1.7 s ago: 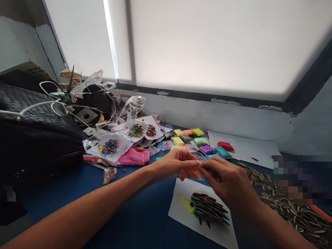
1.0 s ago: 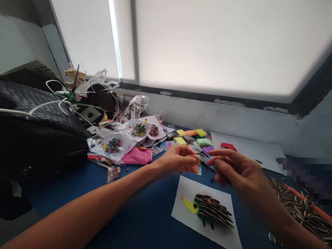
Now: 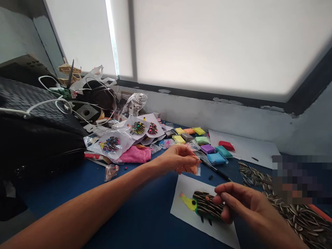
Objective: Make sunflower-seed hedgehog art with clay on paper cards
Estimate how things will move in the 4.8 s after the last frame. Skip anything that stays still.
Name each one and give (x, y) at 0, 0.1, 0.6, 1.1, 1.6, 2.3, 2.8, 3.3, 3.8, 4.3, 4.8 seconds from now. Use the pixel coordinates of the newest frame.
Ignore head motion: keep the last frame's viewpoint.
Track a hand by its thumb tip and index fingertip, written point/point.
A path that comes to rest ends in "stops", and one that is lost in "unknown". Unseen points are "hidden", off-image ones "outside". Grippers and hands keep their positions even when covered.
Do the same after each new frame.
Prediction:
small orange clay ball: (217, 192) (218, 191) (222, 190) hidden hidden (219, 190) (218, 192) (216, 197) (216, 196) (218, 200) (218, 200)
right hand: (216, 190)/(213, 194) (218, 192)/(218, 198) (220, 187)/(217, 188) (220, 190)/(229, 201) (220, 189)/(229, 205) (220, 190)/(222, 198) (219, 194)/(218, 200) (217, 197)/(213, 205) (217, 197)/(214, 203) (217, 196)/(218, 209) (217, 197)/(218, 207)

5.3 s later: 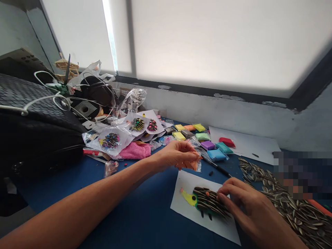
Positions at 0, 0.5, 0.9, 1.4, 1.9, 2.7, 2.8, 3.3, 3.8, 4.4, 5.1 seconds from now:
bag of orange clay: (193, 164) (194, 165) (193, 164) (194, 164) (194, 165) (194, 165) (194, 166) (207, 187) (210, 188) (210, 195) (213, 195)
left hand: (205, 156)/(197, 158) (205, 156)/(197, 158) (205, 156)/(197, 158) (205, 156)/(198, 159) (205, 156)/(197, 159) (205, 157)/(198, 159) (206, 158)/(199, 161) (223, 176)/(213, 180) (221, 178)/(216, 186) (221, 183)/(213, 188) (234, 186)/(214, 183)
right hand: (217, 191)/(218, 203) (218, 194)/(218, 203) (219, 197)/(219, 206) (221, 197)/(218, 205) (222, 198)/(219, 205) (224, 197)/(217, 194) (222, 196)/(221, 198) (216, 187)/(210, 194) (214, 188)/(217, 198) (217, 194)/(214, 190) (219, 188)/(219, 204)

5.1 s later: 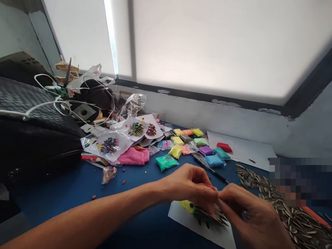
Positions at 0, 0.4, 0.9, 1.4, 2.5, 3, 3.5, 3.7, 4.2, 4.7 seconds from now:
bag of orange clay: (210, 203) (204, 185) hidden hidden (178, 159) stops
small orange clay ball: hidden (215, 191) (209, 163) (211, 167) hidden hidden hidden (219, 178) (215, 188) (216, 206)
left hand: (230, 196)/(211, 191) (221, 179)/(203, 173) (203, 163)/(202, 154) (212, 162)/(213, 169) (222, 165)/(221, 172) (227, 161)/(242, 197) (221, 157)/(234, 181) (225, 176)/(227, 180) (220, 190)/(213, 192) (215, 210)/(216, 208)
right hand: (216, 196)/(216, 212) (210, 188)/(219, 202) (220, 168)/(206, 164) (210, 171)/(200, 168) (212, 174)/(210, 160) (212, 177)/(209, 158) (213, 174)/(210, 157) (212, 174)/(208, 159) (221, 179)/(214, 174) (231, 198)/(223, 195)

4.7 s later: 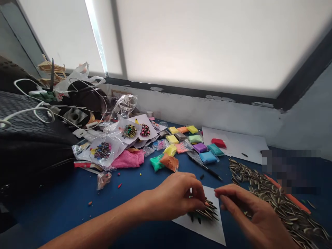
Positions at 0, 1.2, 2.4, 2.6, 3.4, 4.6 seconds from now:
small orange clay ball: (205, 204) (200, 204) hidden hidden (199, 208) (198, 208)
left hand: (204, 208)/(205, 207) (194, 202)/(202, 204) (197, 206)/(200, 212) (195, 206)/(198, 213) (192, 205)/(196, 211) (190, 202)/(193, 207)
right hand: (220, 197)/(213, 194) (207, 214)/(198, 211) (209, 213)/(200, 214) (209, 213)/(200, 215) (208, 213)/(205, 221) (213, 215)/(200, 213)

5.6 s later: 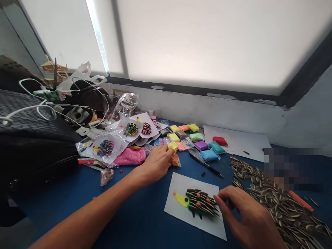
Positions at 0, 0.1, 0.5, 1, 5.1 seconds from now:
bag of orange clay: (175, 159) (176, 154) (206, 183) (207, 197) (161, 150)
left hand: (169, 160)/(173, 158) (172, 159)/(177, 152) (203, 187)/(209, 176) (210, 195)/(209, 186) (210, 184)/(214, 188)
right hand: (216, 197)/(219, 204) (217, 196)/(220, 203) (221, 189)/(216, 191) (220, 194)/(220, 213) (219, 188)/(214, 196)

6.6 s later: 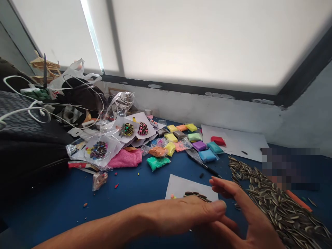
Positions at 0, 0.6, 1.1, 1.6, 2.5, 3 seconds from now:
small orange clay ball: hidden (217, 210) (209, 202) (212, 210) (207, 212) (207, 210)
left hand: (227, 199)/(234, 228) (227, 215)/(229, 211) (211, 202)/(211, 207) (213, 205)/(211, 188) (187, 216)/(203, 183) (187, 214)/(201, 184)
right hand: (210, 209)/(213, 179) (216, 201)/(217, 175) unknown

